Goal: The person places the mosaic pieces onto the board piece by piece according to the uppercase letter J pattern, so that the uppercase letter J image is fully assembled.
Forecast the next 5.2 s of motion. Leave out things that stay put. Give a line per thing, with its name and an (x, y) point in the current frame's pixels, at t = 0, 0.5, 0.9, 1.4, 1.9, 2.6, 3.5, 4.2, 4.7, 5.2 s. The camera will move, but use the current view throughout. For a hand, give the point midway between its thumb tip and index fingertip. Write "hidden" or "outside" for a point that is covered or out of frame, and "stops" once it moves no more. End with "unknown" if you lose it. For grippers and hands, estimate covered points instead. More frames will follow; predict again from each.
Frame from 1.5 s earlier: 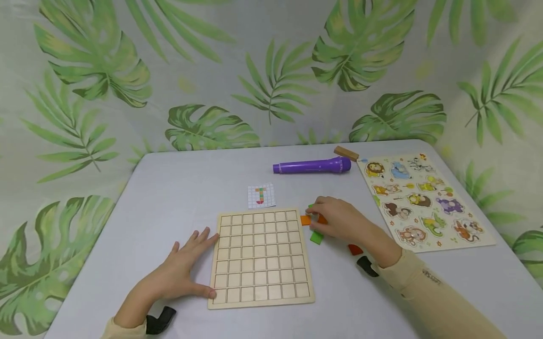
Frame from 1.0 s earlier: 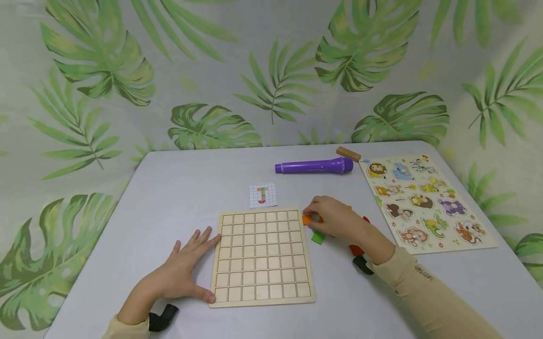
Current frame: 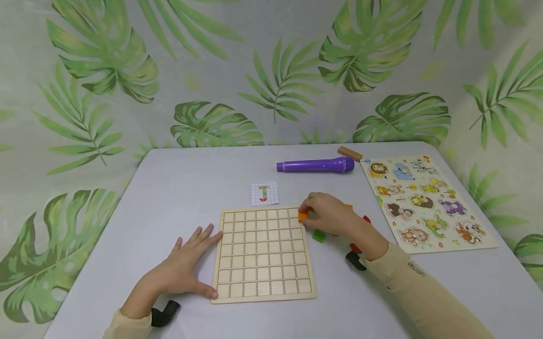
orange square tile: (303, 217) (275, 215) (259, 221) (251, 224) stops
right hand: (304, 217) (278, 217) (262, 222) (253, 224) (253, 224) (251, 225) (286, 211) (313, 207) (319, 208) (320, 208)

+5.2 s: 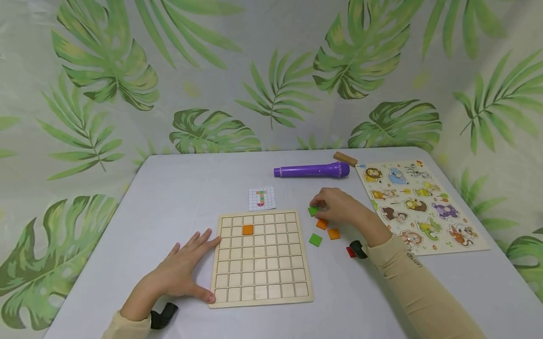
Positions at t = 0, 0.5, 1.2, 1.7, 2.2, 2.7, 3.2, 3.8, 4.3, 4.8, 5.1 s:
green square tile: (314, 211) (313, 211) (301, 210) (286, 213) (271, 219) (263, 225) (260, 228) stops
right hand: (316, 211) (316, 212) (304, 210) (289, 214) (274, 220) (267, 226) (263, 229) (261, 230) (265, 228) (288, 219) (304, 218)

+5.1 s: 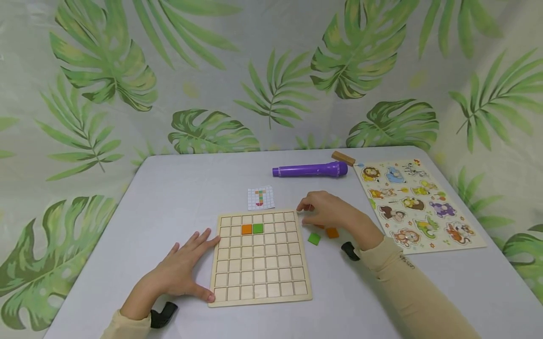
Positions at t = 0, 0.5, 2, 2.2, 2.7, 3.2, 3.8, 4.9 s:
orange square tile: (320, 222) (320, 221) (318, 221) (317, 220) (315, 219) (306, 217) (291, 219) (273, 226)
right hand: (303, 217) (319, 220) (321, 221) (321, 221) (318, 219) (309, 217) (295, 219) (277, 225)

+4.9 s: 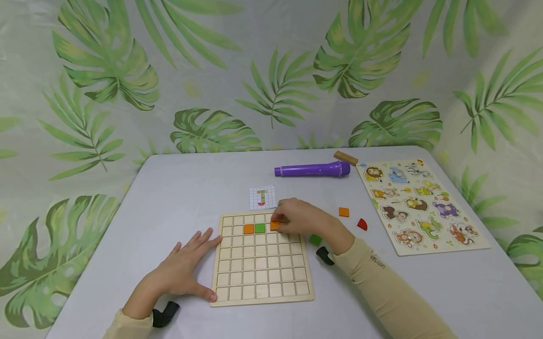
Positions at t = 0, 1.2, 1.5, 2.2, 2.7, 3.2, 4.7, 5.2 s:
orange square tile: (334, 233) (334, 233) (334, 233) (334, 233) (334, 233) (334, 233) (334, 232) (320, 229)
right hand: (279, 225) (274, 227) (276, 226) (310, 223) (331, 230) (335, 235) (336, 233) (322, 230)

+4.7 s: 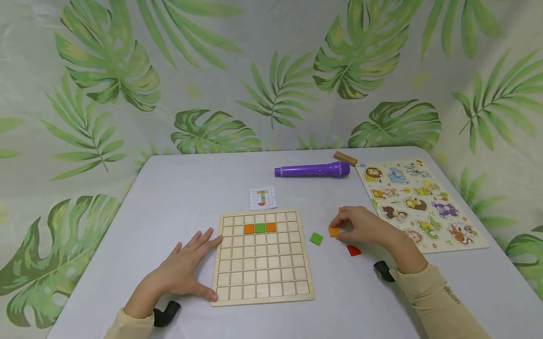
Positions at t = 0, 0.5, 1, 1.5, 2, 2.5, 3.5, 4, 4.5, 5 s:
orange square tile: (333, 232) (320, 229) (300, 229) (283, 230) (269, 234) (261, 237) stops
right hand: (336, 232) (322, 230) (303, 230) (285, 232) (271, 236) (265, 238) (263, 240) (267, 236) (299, 220) (313, 232)

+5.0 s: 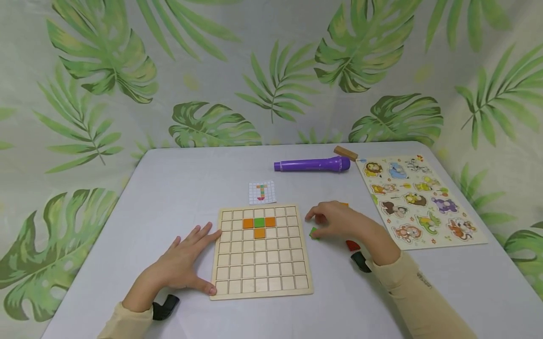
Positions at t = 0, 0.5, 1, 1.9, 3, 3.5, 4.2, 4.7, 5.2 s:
green square tile: (314, 232) (315, 232) (315, 233) (312, 233) (297, 232) (283, 235) (268, 242) (262, 247) (261, 245)
right hand: (312, 228) (315, 233) (318, 235) (314, 235) (300, 233) (288, 235) (273, 242) (267, 248) (266, 246)

